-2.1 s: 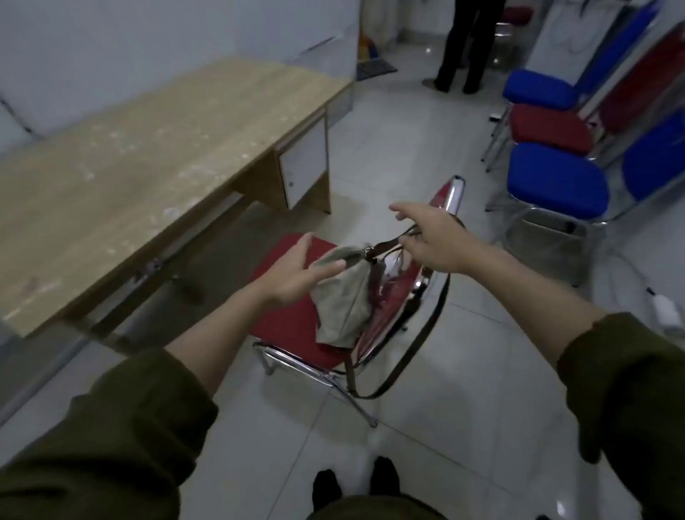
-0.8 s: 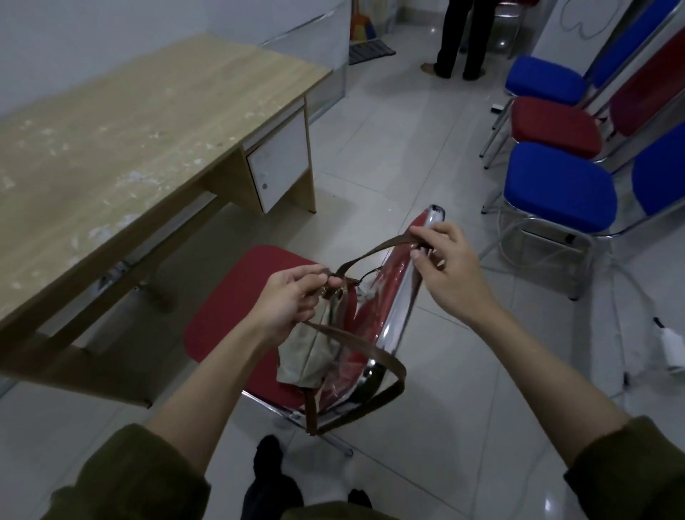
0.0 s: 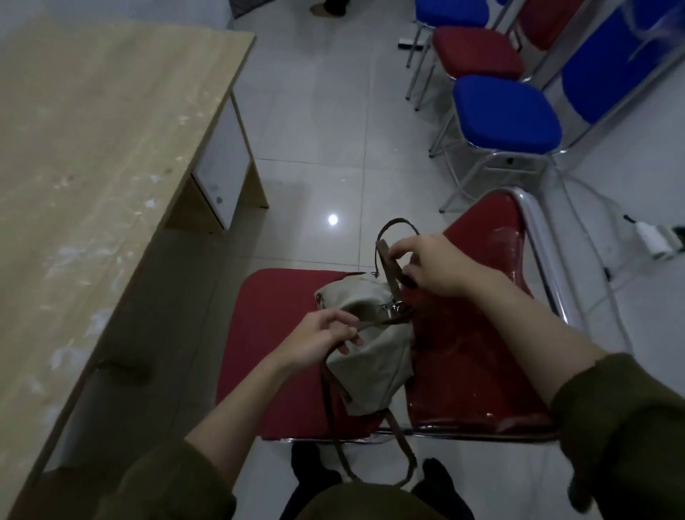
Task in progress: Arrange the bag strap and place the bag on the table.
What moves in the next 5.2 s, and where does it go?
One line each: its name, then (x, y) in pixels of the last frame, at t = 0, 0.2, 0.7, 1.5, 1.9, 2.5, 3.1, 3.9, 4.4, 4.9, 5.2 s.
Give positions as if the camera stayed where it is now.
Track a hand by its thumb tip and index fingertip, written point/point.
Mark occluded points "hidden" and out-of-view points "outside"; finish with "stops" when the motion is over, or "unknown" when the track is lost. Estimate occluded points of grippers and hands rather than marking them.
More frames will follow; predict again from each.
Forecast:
beige canvas bag with brown straps: (369, 343) (367, 342) (358, 336) (275, 357) (284, 352) (204, 314) (30, 411) outside hidden outside outside
left hand: (352, 329)/(359, 324) (372, 330)/(376, 324) (349, 291)/(356, 289) (228, 315)/(233, 314) (233, 322)/(238, 314) (117, 329)/(114, 338) outside unknown
right hand: (407, 266)/(388, 257) (395, 302)/(383, 281) (389, 335)/(387, 295) (290, 348)/(307, 318) (309, 324)/(300, 330) (195, 215)/(174, 239) outside unknown

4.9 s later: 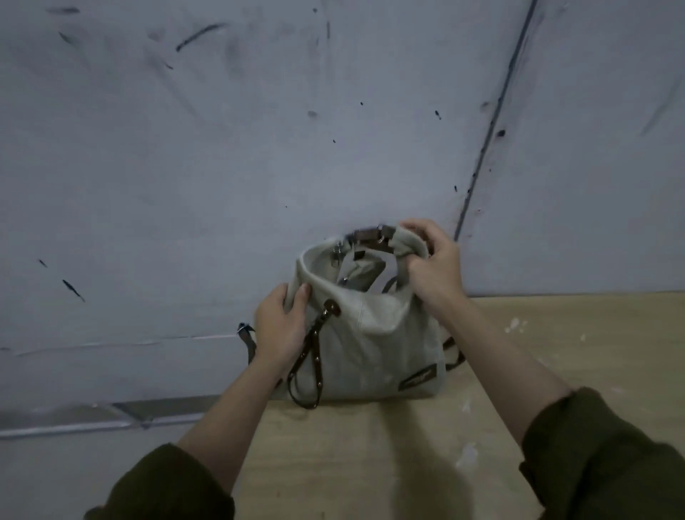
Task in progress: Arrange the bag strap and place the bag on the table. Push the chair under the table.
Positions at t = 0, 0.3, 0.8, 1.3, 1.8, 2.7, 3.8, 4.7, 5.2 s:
beige canvas bag with brown straps: (366, 327) (361, 334) (352, 321) (339, 305) (351, 332) stops
left hand: (302, 282)/(297, 307) (343, 369)/(324, 325) (350, 342)/(333, 303) (336, 323)/(315, 284) (316, 421)/(317, 364) outside unknown
right hand: (405, 254)/(394, 225) (390, 257)/(393, 233) (368, 367)/(384, 312) (351, 349)/(363, 292) (393, 418)/(389, 356) unknown

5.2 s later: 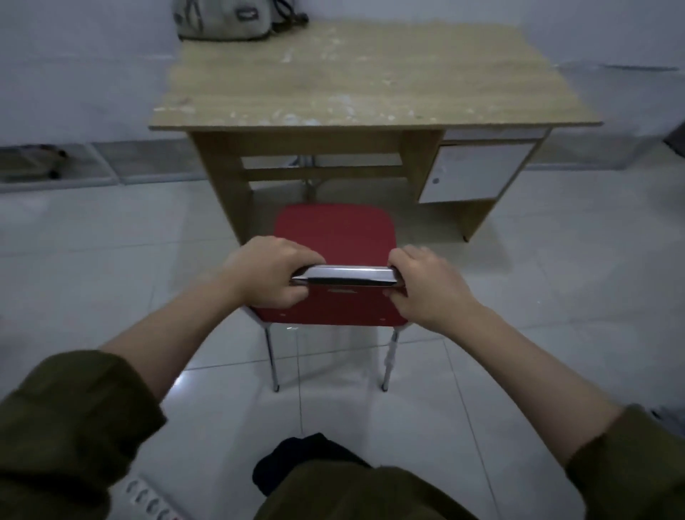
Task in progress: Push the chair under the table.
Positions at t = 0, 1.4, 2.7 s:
red chair with chrome frame: (335, 273) (335, 219) (310, 195)
left hand: (310, 286)/(332, 267) (339, 167)/(319, 157) (278, 95)/(293, 81)
right hand: (386, 287)/(393, 272) (365, 163)/(376, 156) (332, 95)/(337, 83)

